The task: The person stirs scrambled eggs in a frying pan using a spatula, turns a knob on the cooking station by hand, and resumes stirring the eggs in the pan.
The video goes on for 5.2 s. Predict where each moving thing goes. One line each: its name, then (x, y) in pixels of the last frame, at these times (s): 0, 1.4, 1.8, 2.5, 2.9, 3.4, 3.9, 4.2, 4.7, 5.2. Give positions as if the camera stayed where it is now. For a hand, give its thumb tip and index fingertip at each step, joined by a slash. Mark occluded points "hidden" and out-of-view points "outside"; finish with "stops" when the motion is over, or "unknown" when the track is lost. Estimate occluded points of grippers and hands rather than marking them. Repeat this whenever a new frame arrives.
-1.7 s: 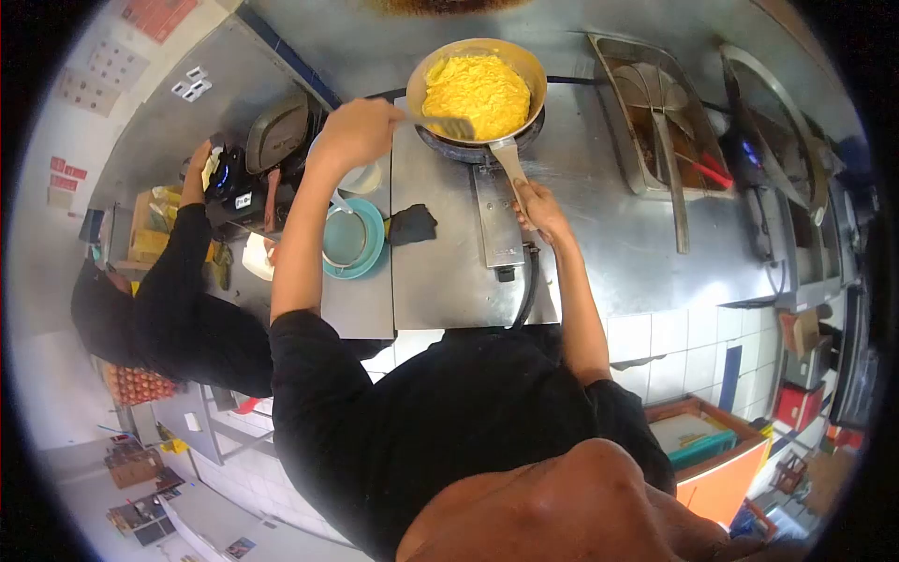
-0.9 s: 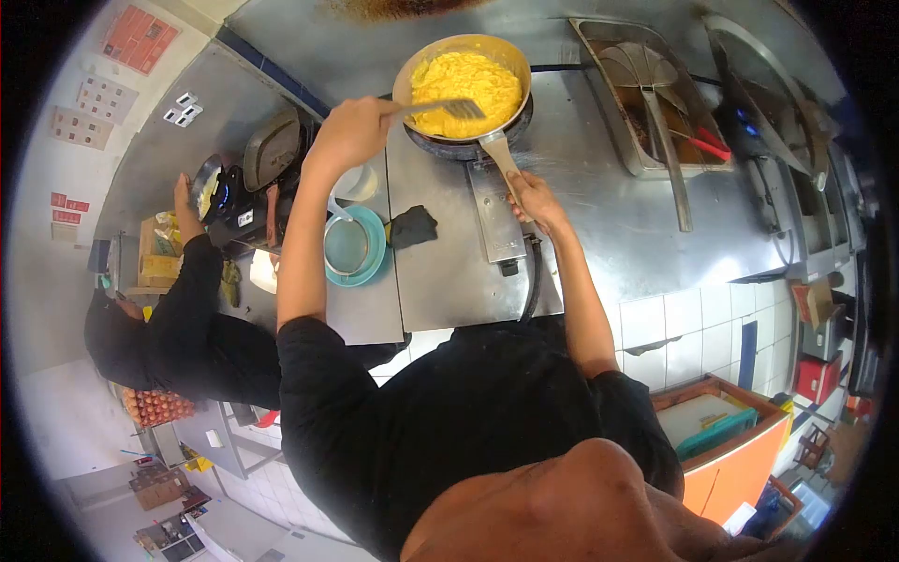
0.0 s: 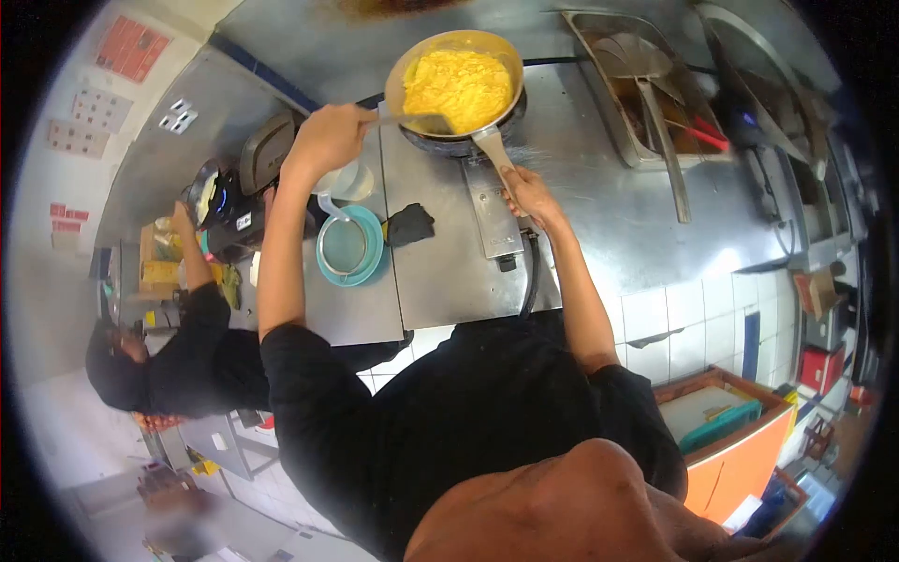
slotted spatula: (402, 119) (437, 71) (393, 97) (382, 83) (435, 73) (429, 102) (441, 104) (453, 64) (398, 123) (443, 68)
left hand: (360, 127)/(375, 117) (411, 95)/(424, 78) (373, 116)/(390, 101) (363, 96)/(367, 89) (423, 82)/(429, 75) (402, 123)/(411, 111) (407, 113)/(410, 107) (437, 77)/(432, 78) (366, 129)/(378, 116) (421, 91)/(428, 76)

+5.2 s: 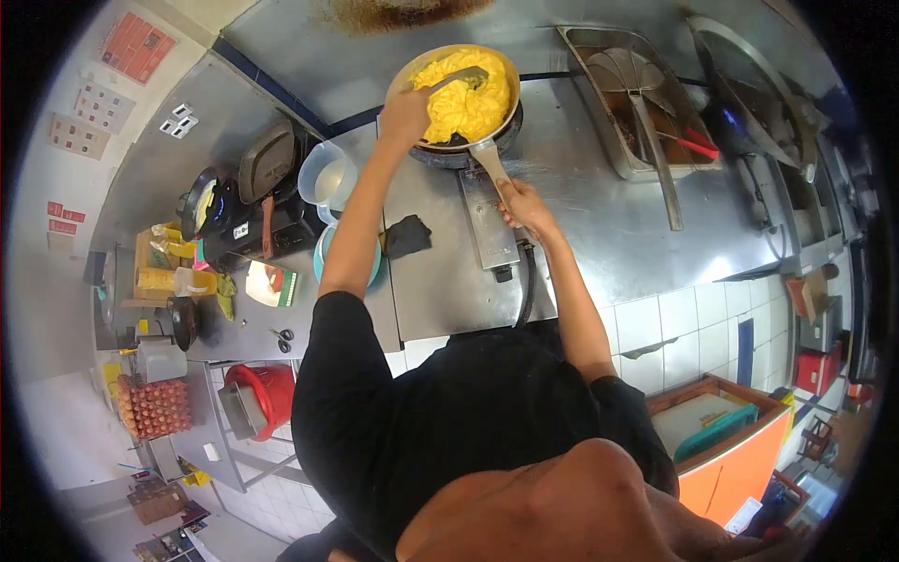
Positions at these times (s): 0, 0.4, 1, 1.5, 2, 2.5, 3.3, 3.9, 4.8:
slotted spatula: (444, 81) (391, 84) (423, 113) (436, 94) (455, 109) (388, 78) (395, 135) (431, 103) (399, 96)
beige frying pan with scrambled eggs: (454, 97) (454, 97) (452, 98) (452, 99) (454, 98) (454, 96) (530, 95) (530, 95) (456, 96)
left hand: (421, 103)/(429, 89) (377, 91)/(374, 90) (381, 136)/(396, 122) (420, 117)/(428, 97) (430, 131)/(435, 124) (369, 91)/(373, 88) (364, 154)/(383, 140) (425, 112)/(437, 94) (374, 120)/(382, 106)
right hand: (499, 181)/(495, 192) (498, 180)/(494, 192) (499, 181)/(497, 194) (498, 182)/(495, 196) (497, 180)/(495, 192) (500, 182)/(499, 196) (481, 130)/(496, 115) (479, 113)/(491, 103) (498, 182)/(501, 192)

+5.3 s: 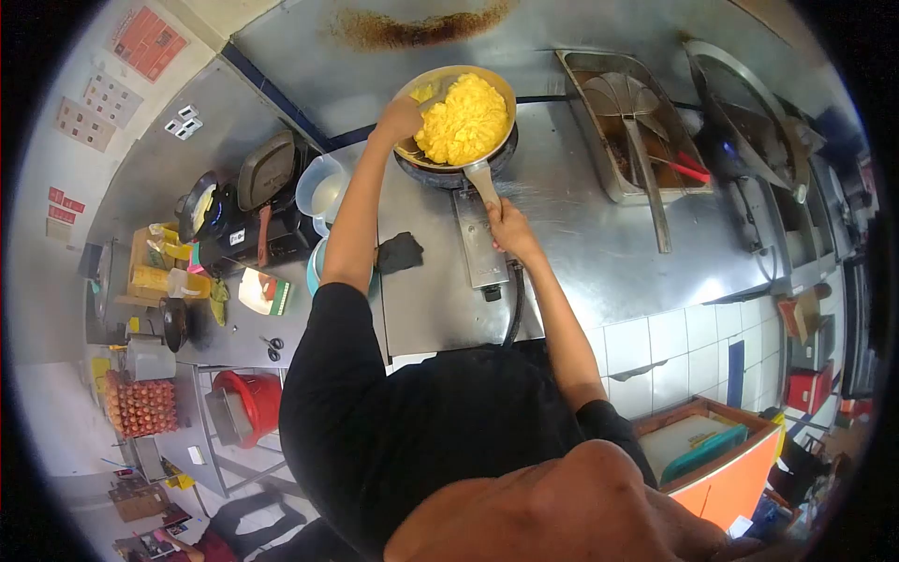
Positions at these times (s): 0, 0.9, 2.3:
slotted spatula: (426, 104) (424, 117) (436, 131)
left hand: (418, 113)/(419, 109) (404, 148)/(404, 142) (417, 154)/(432, 134)

